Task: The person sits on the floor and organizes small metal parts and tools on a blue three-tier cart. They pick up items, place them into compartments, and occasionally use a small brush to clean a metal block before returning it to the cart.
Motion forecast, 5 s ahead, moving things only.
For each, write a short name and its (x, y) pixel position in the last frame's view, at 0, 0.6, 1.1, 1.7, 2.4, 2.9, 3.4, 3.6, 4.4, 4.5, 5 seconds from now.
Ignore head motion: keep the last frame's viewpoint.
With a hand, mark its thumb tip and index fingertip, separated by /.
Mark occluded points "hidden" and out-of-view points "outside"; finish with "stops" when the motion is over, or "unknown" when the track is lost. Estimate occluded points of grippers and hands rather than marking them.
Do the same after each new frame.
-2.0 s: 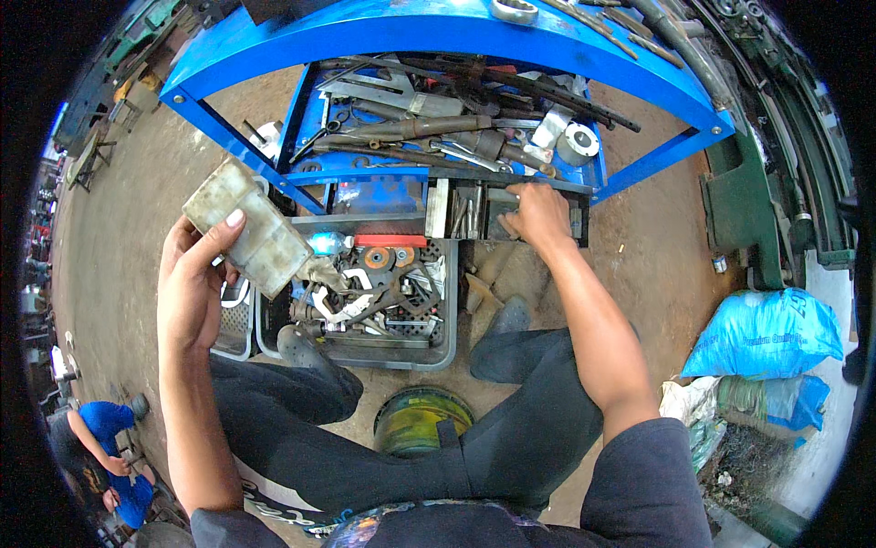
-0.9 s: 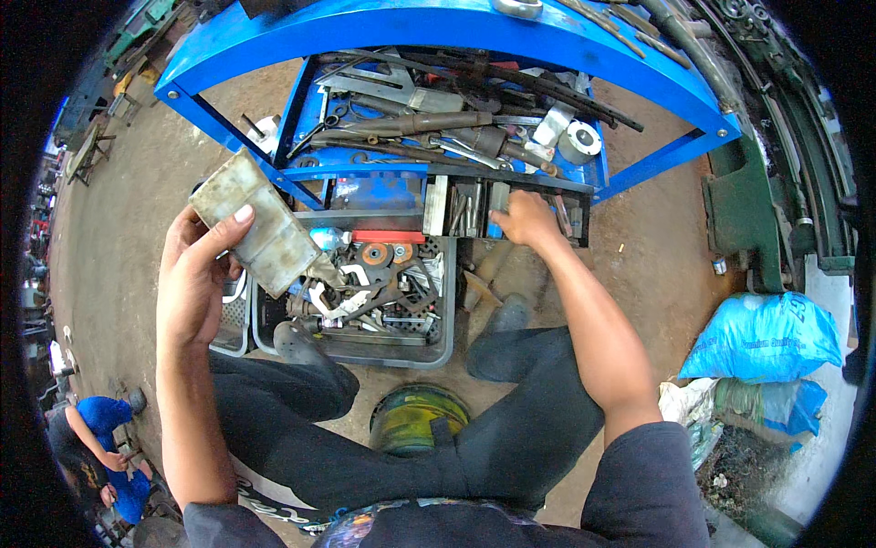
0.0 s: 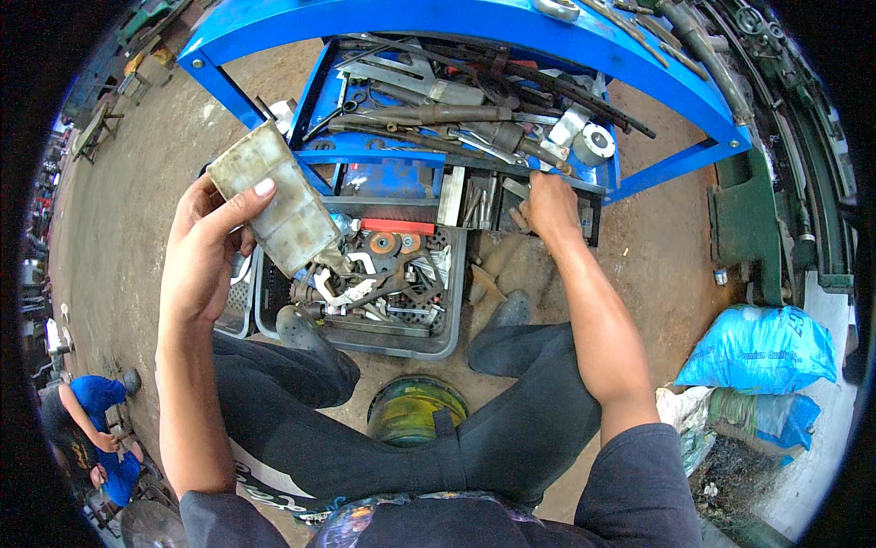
stained translucent plastic box: (275, 199) (270, 202) (273, 206) (268, 213) (276, 211) (268, 215) (279, 211) (277, 209) (274, 208) (272, 210) (284, 207)
whitish plastic bit tube: hidden hidden hidden hidden hidden (558, 210) (558, 210) (558, 210) (558, 211) (558, 210) (567, 172)
blue ribbed tube cap: hidden hidden hidden hidden hidden (557, 229) (557, 229) (557, 229) (556, 233) (556, 231) (553, 197)
left hand: (266, 180)/(263, 169) (262, 186)/(260, 171) (266, 193)/(265, 175) (259, 199)/(255, 177) (272, 199)/(264, 177) (261, 200)/(255, 182) (275, 195)/(269, 175) (274, 195)/(266, 177) (265, 196)/(262, 174) (263, 198)/(259, 176) (280, 192)/(273, 170)
right hand: (530, 198)/(534, 191) (527, 198)/(527, 187) (523, 200)/(525, 193) (545, 176)/(555, 166) (514, 209)/(526, 200) (561, 195)/(567, 206) (572, 206)/(573, 208) (567, 227)/(581, 222) (556, 224)/(554, 204) (552, 217)/(556, 202) (581, 159)/(563, 148)

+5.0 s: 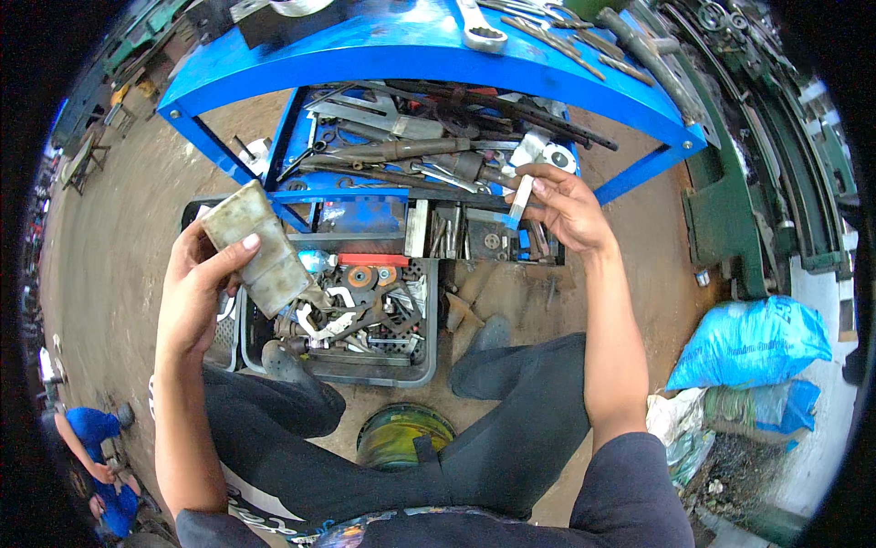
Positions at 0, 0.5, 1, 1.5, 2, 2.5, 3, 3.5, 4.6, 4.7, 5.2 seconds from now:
stained translucent plastic box: (257, 249) (263, 250) (291, 266) (363, 288) (342, 290) (342, 298) (365, 317) (332, 293) (347, 283) (333, 272) (341, 291)
whitish plastic bit tube: (521, 196) (488, 192) (457, 201) (387, 263) (362, 267) (379, 251) (393, 284) (408, 255) (464, 291) (489, 274) (486, 282)
blue ribbed tube cap: (511, 222) (460, 225) (418, 236) (356, 242) (324, 240) (341, 261) (329, 262) (317, 263) (343, 262) (326, 253) (325, 265)
thin steel cutting bit: hidden hidden hidden hidden hidden hidden hidden (355, 256) (416, 260) (438, 240) (428, 257)
left hand: (252, 236)/(246, 215) (260, 238)/(253, 218) (286, 247)/(277, 182) (362, 276)/(372, 249) (320, 237)/(353, 241) (338, 269)/(353, 274) (368, 283)/(374, 302) (304, 248)/(320, 283) (342, 271)/(338, 264) (329, 262)/(328, 258) (323, 267)/(347, 261)
right hand: (536, 181)/(519, 172) (523, 175)/(499, 153) (506, 189)/(489, 157) (402, 283)/(413, 252) (409, 296)/(430, 244) (409, 268)/(421, 225) (382, 305)/(372, 265) (417, 275)/(417, 236) (439, 258)/(441, 251) (448, 249)/(452, 243) (435, 265)/(456, 252)

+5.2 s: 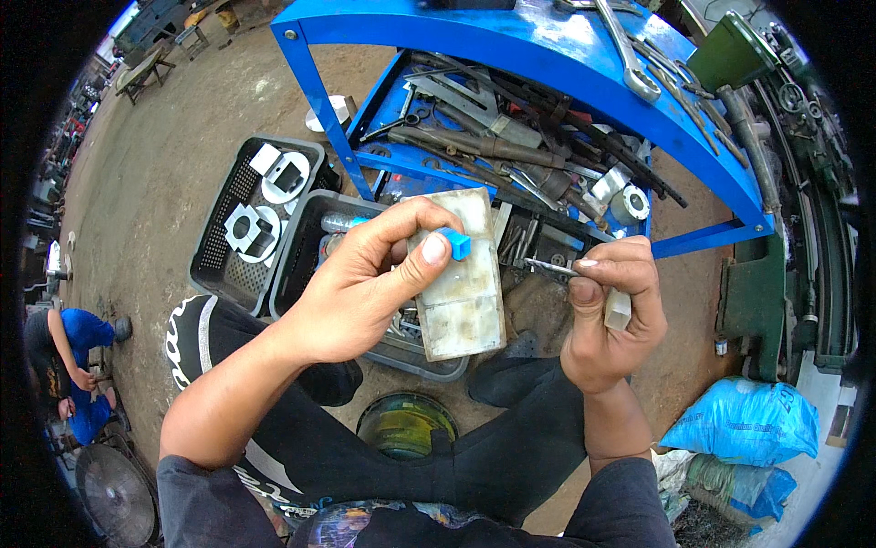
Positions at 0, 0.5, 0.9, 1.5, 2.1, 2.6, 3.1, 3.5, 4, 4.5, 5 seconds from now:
stained translucent plastic box: (457, 275) (471, 298) (464, 284) (451, 274) (441, 267) (450, 278) (446, 281) (464, 327) (459, 292) (445, 311) (428, 325)
whitish plastic bit tube: (617, 308) (588, 329) (570, 335) (571, 279) (521, 259) (508, 283) (497, 292) (494, 326) (573, 262) (578, 241) (571, 234)
blue ribbed tube cap: (456, 245) (472, 270) (469, 266) (466, 253) (461, 246) (465, 278) (456, 288) (434, 329) (525, 254) (537, 241) (546, 232)
thin steel cutting bit: (552, 267) (516, 284) (509, 282) (505, 263) (492, 254) hidden hidden hidden hidden hidden hidden
left hand: (452, 247)/(465, 246) (469, 271)/(480, 274) (474, 279)/(467, 264) (471, 272)/(457, 243) (466, 265)/(448, 240) (469, 302)/(450, 266) (460, 319)/(442, 275) (451, 371)/(432, 323) (459, 302)/(434, 288) (449, 331)/(428, 306) (426, 351)/(409, 317)
right hand: (556, 277)/(579, 270) (521, 295)/(546, 282) (517, 294)/(539, 281) (506, 285)/(534, 245) (513, 275)/(509, 212) (497, 299)/(480, 247) (481, 304)/(481, 289) (468, 346)/(472, 329) (551, 269)/(552, 251) (570, 244)/(573, 233) (564, 242)/(576, 220)

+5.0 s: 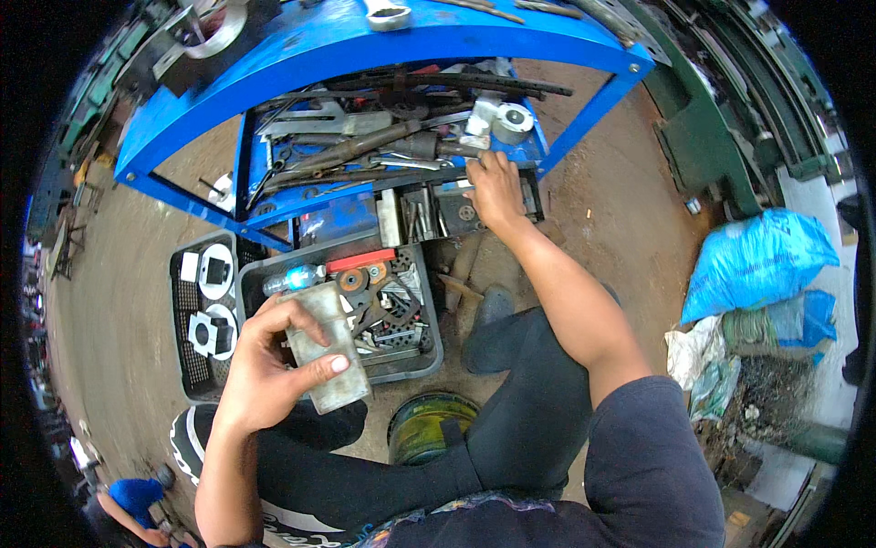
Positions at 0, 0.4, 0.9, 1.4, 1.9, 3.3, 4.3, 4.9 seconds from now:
stained translucent plastic box: (326, 347) (325, 342) (318, 327) (267, 247) (322, 24) (329, 9) stops
clear plastic tool tube: hidden hidden hidden hidden hidden (320, 292) (318, 328) (526, 194)
left hand: (349, 367)/(321, 346) (344, 357)/(314, 339) (340, 332)/(311, 322) (262, 240)/(239, 149) outside (284, 324)/(286, 288) (251, 280)/(296, 276) (293, 301)/(270, 265)
right hand: (469, 192)/(468, 167) (504, 188)/(518, 172) (505, 188)/(522, 187) (506, 183)/(514, 184) (512, 186)/(518, 178) (369, 281)/(375, 270) (334, 335)/(342, 322) (526, 198)/(545, 199)

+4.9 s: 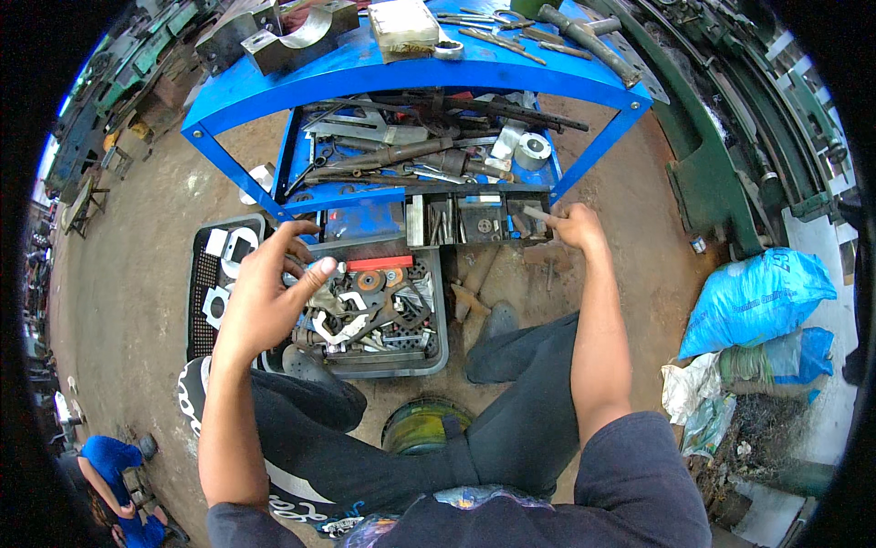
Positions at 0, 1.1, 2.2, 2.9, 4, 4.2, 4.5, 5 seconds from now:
left hand: (333, 263)/(316, 233) (341, 284)/(326, 252) (358, 303)/(340, 272) (366, 317)/(345, 281) (364, 321)/(343, 283) (364, 317)/(344, 281) (359, 312)/(339, 279) (349, 318)/(331, 281)
right hand: (539, 218)/(556, 221) (536, 218)/(539, 208) (546, 239)/(543, 233) (552, 245)/(530, 241) (543, 233)/(549, 223) (533, 218)/(540, 207) (492, 214)/(501, 203) (519, 200)/(521, 197)

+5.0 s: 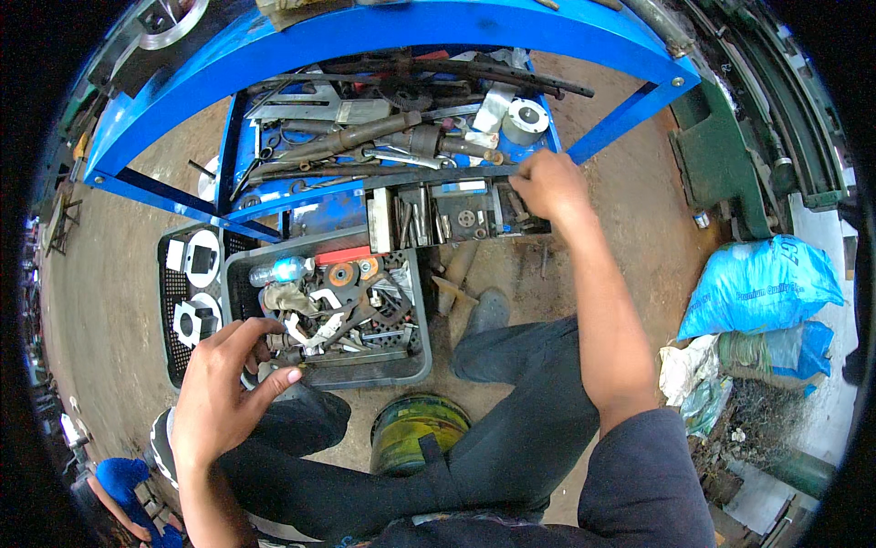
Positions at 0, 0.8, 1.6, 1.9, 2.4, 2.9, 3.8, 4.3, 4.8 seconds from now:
round metal threading die: (465, 218) (483, 211) (483, 213) (491, 208) (505, 201) stops
small brownish tool piece: hidden hidden hidden hidden hidden hidden hidden (530, 195) (555, 185)
left hand: (300, 377)/(274, 331) (308, 383)/(282, 342) (315, 385)/(291, 343) (315, 384)/(290, 344) (314, 386)/(293, 346) (311, 389)/(290, 348) (319, 378)/(296, 337) (310, 384)/(288, 344) (319, 375)/(298, 341)
right hand: (509, 183)/(511, 180) (482, 219)/(493, 208) (492, 216)/(487, 215) (486, 225)/(482, 219) (513, 198)/(520, 190) (482, 216)/(489, 206) (522, 225)/(537, 208) (530, 215)/(543, 203) (570, 194)/(535, 171)

